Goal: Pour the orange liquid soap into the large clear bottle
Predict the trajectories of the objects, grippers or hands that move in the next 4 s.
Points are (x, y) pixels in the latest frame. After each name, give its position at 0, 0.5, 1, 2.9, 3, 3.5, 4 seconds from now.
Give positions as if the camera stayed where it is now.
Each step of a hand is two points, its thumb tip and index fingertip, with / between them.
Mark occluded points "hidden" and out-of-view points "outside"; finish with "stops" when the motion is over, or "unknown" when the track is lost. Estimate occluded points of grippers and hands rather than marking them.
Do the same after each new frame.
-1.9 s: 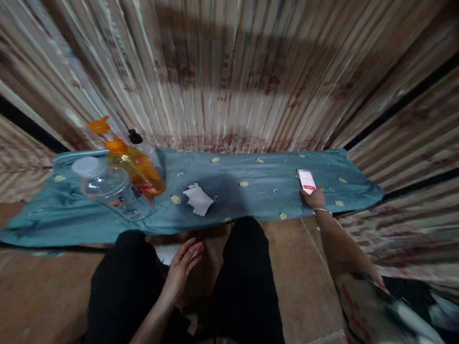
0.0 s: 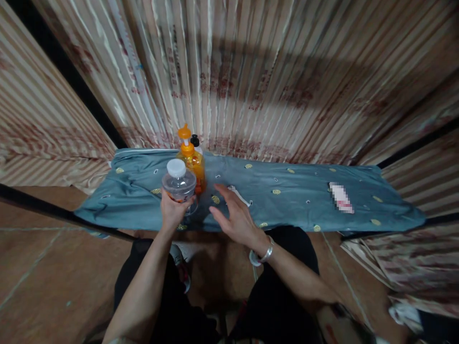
white tissue: (240, 196) (240, 196) (240, 196) (230, 221) (231, 217) (231, 204) (224, 208)
right hand: (212, 208)/(210, 187) (162, 172)/(162, 169) (202, 186)/(205, 166) (229, 216)/(231, 215) (231, 212)/(234, 213) (237, 204)/(237, 193) (219, 196)/(218, 180)

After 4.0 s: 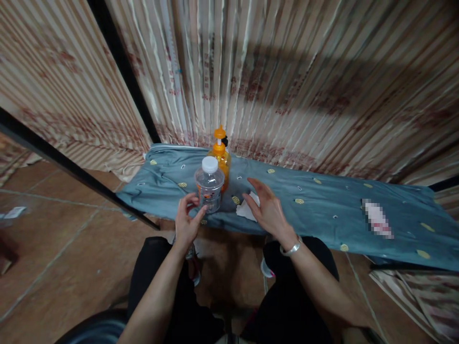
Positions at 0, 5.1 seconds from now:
white bottle cap: (209, 164) (310, 211)
left hand: (208, 206)/(198, 196) (220, 194)/(201, 181)
right hand: (244, 195)/(243, 180) (304, 203)/(312, 211)

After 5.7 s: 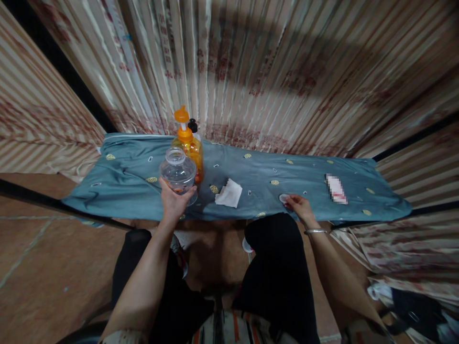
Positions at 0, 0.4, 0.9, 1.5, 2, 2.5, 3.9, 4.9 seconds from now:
orange soap bottle: (191, 155) (191, 155) (191, 155) (190, 152) (210, 153) (240, 162) (234, 181) (228, 185)
orange pump dispenser with tube: (183, 124) (183, 124) (183, 124) (185, 127) (222, 116) (268, 130) (258, 142) (246, 142)
left hand: (195, 187)/(172, 175) (195, 187)/(171, 175) (196, 188)/(172, 176) (195, 188)/(168, 171) (187, 196)/(153, 180) (231, 210)/(233, 204) (238, 204)/(219, 177) (231, 210)/(214, 183)
right hand: (279, 193)/(285, 198) (283, 193)/(282, 188) (235, 183)/(228, 185) (176, 146)/(181, 133) (205, 131)/(216, 130) (248, 141)/(253, 143) (241, 158)/(243, 154) (232, 159)/(235, 156)

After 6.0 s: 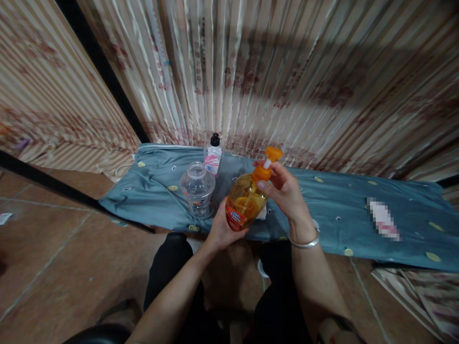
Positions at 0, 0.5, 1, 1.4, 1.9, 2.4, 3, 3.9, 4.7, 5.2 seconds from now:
orange pump dispenser with tube: (268, 163) (268, 163) (269, 163) (270, 163) (271, 163) (271, 163) (273, 163) (380, 114) (319, 149) (287, 184)
right hand: (254, 181)/(258, 169) (255, 176)/(255, 166) (250, 177)/(259, 168) (256, 177)/(260, 167) (255, 179)/(261, 168) (255, 179)/(259, 165) (254, 177)/(260, 170) (352, 124)/(350, 123) (304, 146)/(313, 143) (290, 188)/(283, 182)

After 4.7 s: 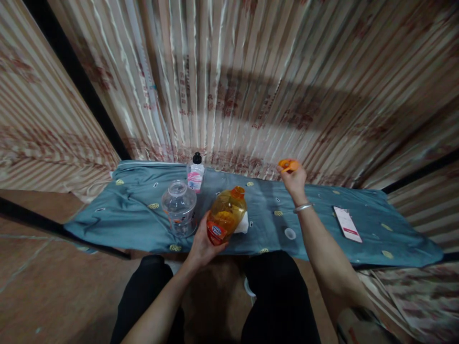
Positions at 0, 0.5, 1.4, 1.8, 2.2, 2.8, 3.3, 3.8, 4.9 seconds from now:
large clear plastic bottle: (180, 208) (180, 208) (180, 208) (180, 208) (180, 208) (181, 205) (181, 204) (186, 210) (207, 220)
orange soap bottle: (226, 216) (223, 217) (225, 218) (240, 227) (275, 203) (256, 203) (256, 203) (254, 206) (253, 210)
orange pump dispenser with tube: (288, 166) (266, 197) (273, 203) stops
left hand: (225, 241)/(210, 211) (223, 242)/(209, 212) (228, 247)/(209, 212) (239, 260)/(216, 219) (205, 258)/(186, 235) (196, 228)/(174, 211) (195, 227)/(178, 218) (199, 236)/(183, 224) (212, 250)/(199, 232)
right hand: (276, 164)/(283, 161) (269, 201)/(263, 195) (239, 240)/(241, 217) (223, 256)/(229, 241) (255, 221)/(264, 213) (243, 221)/(255, 213) (240, 220)/(251, 213) (238, 221)/(251, 214) (193, 246)/(213, 204)

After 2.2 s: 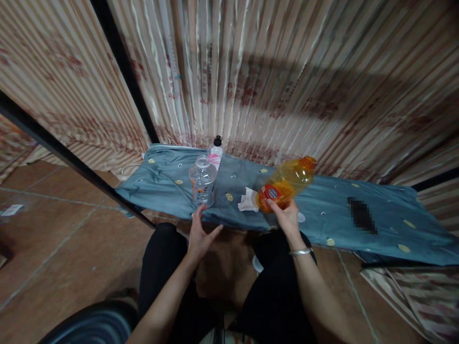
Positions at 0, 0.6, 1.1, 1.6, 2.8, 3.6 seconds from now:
large clear plastic bottle: (203, 183) (201, 181) (202, 180) (205, 184) (225, 190) (227, 181)
orange soap bottle: (286, 184) (268, 184) (268, 185) (266, 188) (265, 184) (265, 184)
left hand: (220, 223)/(205, 205) (213, 202)/(195, 186) (212, 201)/(198, 192) (215, 208)/(202, 197) (227, 218)/(216, 203) (206, 190)/(219, 195)
right hand: (266, 198)/(275, 194) (255, 199)/(266, 195) (252, 198)/(263, 194) (250, 199)/(262, 196) (213, 208)/(230, 178) (214, 195)/(231, 174)

